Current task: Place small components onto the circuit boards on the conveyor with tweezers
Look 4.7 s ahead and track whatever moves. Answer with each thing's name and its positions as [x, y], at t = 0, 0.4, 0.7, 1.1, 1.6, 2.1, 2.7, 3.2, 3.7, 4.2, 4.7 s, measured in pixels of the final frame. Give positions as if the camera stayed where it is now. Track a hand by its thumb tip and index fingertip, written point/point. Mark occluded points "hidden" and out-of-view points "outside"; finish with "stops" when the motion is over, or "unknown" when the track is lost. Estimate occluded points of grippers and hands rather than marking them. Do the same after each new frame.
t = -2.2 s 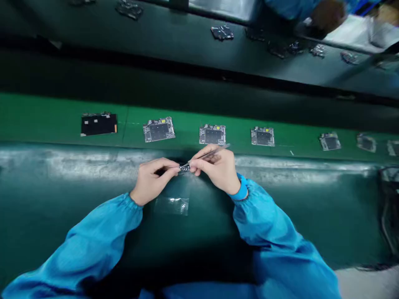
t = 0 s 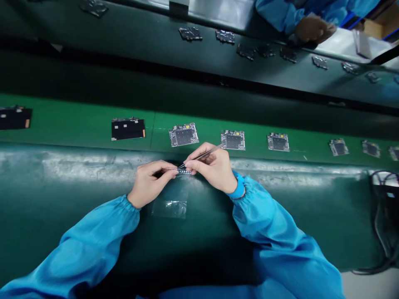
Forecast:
metal tweezers: [201, 156] [200, 155] [208, 126] [205, 120] [215, 125] [195, 154] [188, 120] [197, 118] [155, 96] [154, 109] [159, 112]
clear film strip with small components: [182, 172] [181, 172] [184, 172] [184, 171] [184, 171] [183, 171] [184, 171] [174, 149] [148, 170] stops
black-backed circuit board: [128, 129] [128, 129] [128, 129] [128, 129] [128, 129] [128, 129] [128, 129] [158, 131] [118, 140] stops
left hand: [176, 170]/[176, 171] [177, 170]/[176, 171] [176, 170]/[176, 169] [176, 170]/[176, 168] [176, 170]/[176, 168] [177, 170]/[176, 171] [178, 171]/[177, 166] [168, 149]/[166, 147] [140, 169]/[139, 167] stops
right hand: [182, 163]/[189, 163] [181, 165]/[187, 164] [191, 130]/[199, 132] [190, 122]/[196, 124] [195, 130]/[202, 130] [180, 165]/[185, 160] [169, 125]/[178, 127] [186, 115]/[192, 121] [131, 92]/[149, 101] [140, 114]/[148, 114] [142, 119]/[153, 118]

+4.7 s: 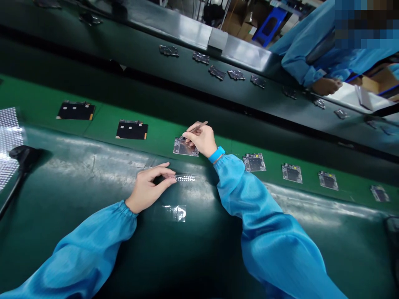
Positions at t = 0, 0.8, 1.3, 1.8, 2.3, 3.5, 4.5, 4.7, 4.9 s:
metal tweezers: [195, 130] [204, 135] [200, 124] [182, 125] [126, 118] [182, 156] [185, 130] [186, 124] [188, 124]
clear film strip with small components: [183, 179] [183, 179] [183, 179] [181, 181] [132, 188] [170, 172] stops
black-backed circuit board: [132, 130] [132, 130] [132, 130] [161, 131] hidden [170, 141] stops
black-backed circuit board: [76, 110] [76, 110] [76, 110] [76, 110] [98, 118] [119, 131] stops
left hand: [175, 177]/[174, 176] [175, 178]/[174, 176] [175, 177]/[174, 176] [173, 179]/[172, 176] [120, 191]/[119, 188] [164, 170]/[163, 173] [164, 171]/[163, 173] [164, 172]/[163, 170] [164, 172]/[163, 169]
right hand: [180, 133]/[188, 133] [191, 138]/[196, 138] [189, 123]/[187, 125] [170, 135]/[170, 123] [121, 128]/[120, 119] [167, 164]/[170, 167] [172, 135]/[176, 135] [172, 126]/[179, 126] [175, 128]/[180, 127]

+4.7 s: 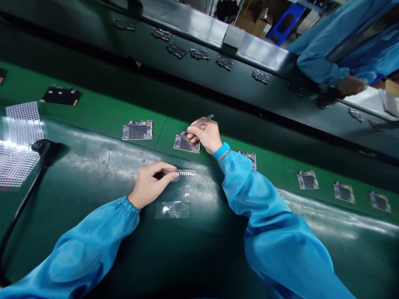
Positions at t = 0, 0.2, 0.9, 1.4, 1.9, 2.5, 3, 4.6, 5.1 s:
metal tweezers: [199, 125] [201, 125] [215, 139] [207, 154] [206, 154] [205, 154] [186, 121] hidden hidden
left hand: [177, 173]/[175, 171] [176, 173]/[175, 170] [175, 172]/[174, 169] [174, 172]/[174, 170] [174, 172]/[173, 169] [174, 172]/[174, 170] [177, 173]/[175, 170] [179, 169]/[176, 163] [185, 182]/[179, 173]
right hand: [185, 126]/[192, 126] [188, 129]/[193, 128] [199, 142]/[203, 141] [192, 162]/[198, 160] [192, 163]/[197, 160] [191, 164]/[196, 160] [170, 126]/[178, 125] unknown

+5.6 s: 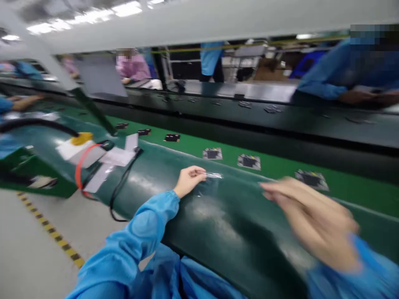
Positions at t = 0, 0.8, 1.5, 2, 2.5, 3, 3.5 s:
metal tweezers: hidden [223, 190] [217, 192] [217, 194] [214, 194] [213, 194] [218, 188]
clear film strip with small components: [212, 175] [227, 193] [222, 196] [220, 195] [215, 196] [217, 196] [226, 191]
left hand: [208, 176]/[204, 173] [225, 194]/[224, 190] [221, 195]/[219, 194] [218, 195]/[219, 194] [215, 197]/[217, 193] [219, 197]/[216, 194] [222, 191]/[220, 190]
right hand: [274, 199]/[264, 193] [229, 194]/[230, 196] [225, 196]/[225, 198] [222, 195]/[224, 200] [219, 198]/[222, 200] [221, 198]/[222, 199] [234, 195]/[232, 193]

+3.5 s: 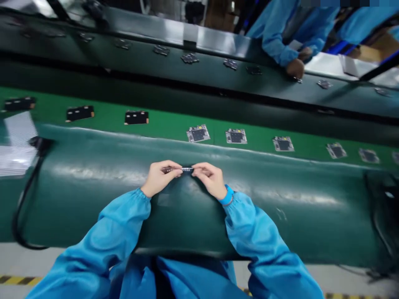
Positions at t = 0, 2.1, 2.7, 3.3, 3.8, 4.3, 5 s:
metal tweezers: [178, 169] [221, 162] [185, 122] [160, 117] [137, 115] [137, 106] [207, 133]
clear film strip with small components: [186, 169] hidden [164, 159] [158, 163] [138, 161] [138, 161] [179, 148]
black-backed circuit board: [137, 118] [137, 118] [162, 121] [156, 119] hidden hidden [181, 118]
black-backed circuit board: [80, 113] [80, 113] [80, 113] [80, 113] [114, 117] [150, 129] [150, 129]
right hand: [194, 172]/[192, 169] [227, 153]/[211, 159] [176, 132]/[178, 124] [154, 126]/[158, 115] [134, 126]/[133, 118] [128, 114]/[128, 105] [195, 136]/[194, 135]

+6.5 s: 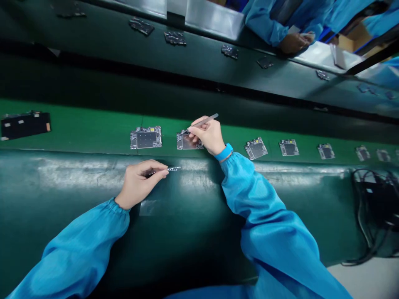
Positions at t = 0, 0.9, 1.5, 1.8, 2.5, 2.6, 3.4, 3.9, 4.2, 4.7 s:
metal tweezers: [201, 124] [210, 128] [193, 153] [193, 153] [185, 121] [186, 122] [173, 112] [124, 106] [114, 114] [153, 156]
clear film strip with small components: [172, 169] [172, 169] [172, 168] [172, 168] [172, 168] [172, 169] [171, 170] [124, 183] [124, 181] [136, 172]
black-backed circuit board: [26, 125] [26, 125] [26, 125] [26, 125] [26, 125] [26, 125] [26, 125] [119, 124] [130, 135] [126, 137]
left hand: [167, 171]/[166, 169] [166, 171]/[166, 170] [167, 170]/[166, 168] [167, 170]/[166, 168] [167, 170]/[167, 169] [167, 170]/[167, 169] [164, 171]/[163, 171] [117, 186]/[117, 184] [119, 183]/[119, 181] [131, 176]/[131, 173]
right hand: [186, 128]/[193, 126] [197, 132]/[200, 130] [180, 162]/[182, 159] [179, 162]/[182, 161] [172, 127]/[176, 125] [173, 127]/[178, 126] [157, 113]/[156, 112] [116, 131]/[114, 115] [109, 133]/[106, 120] [138, 167]/[142, 160]

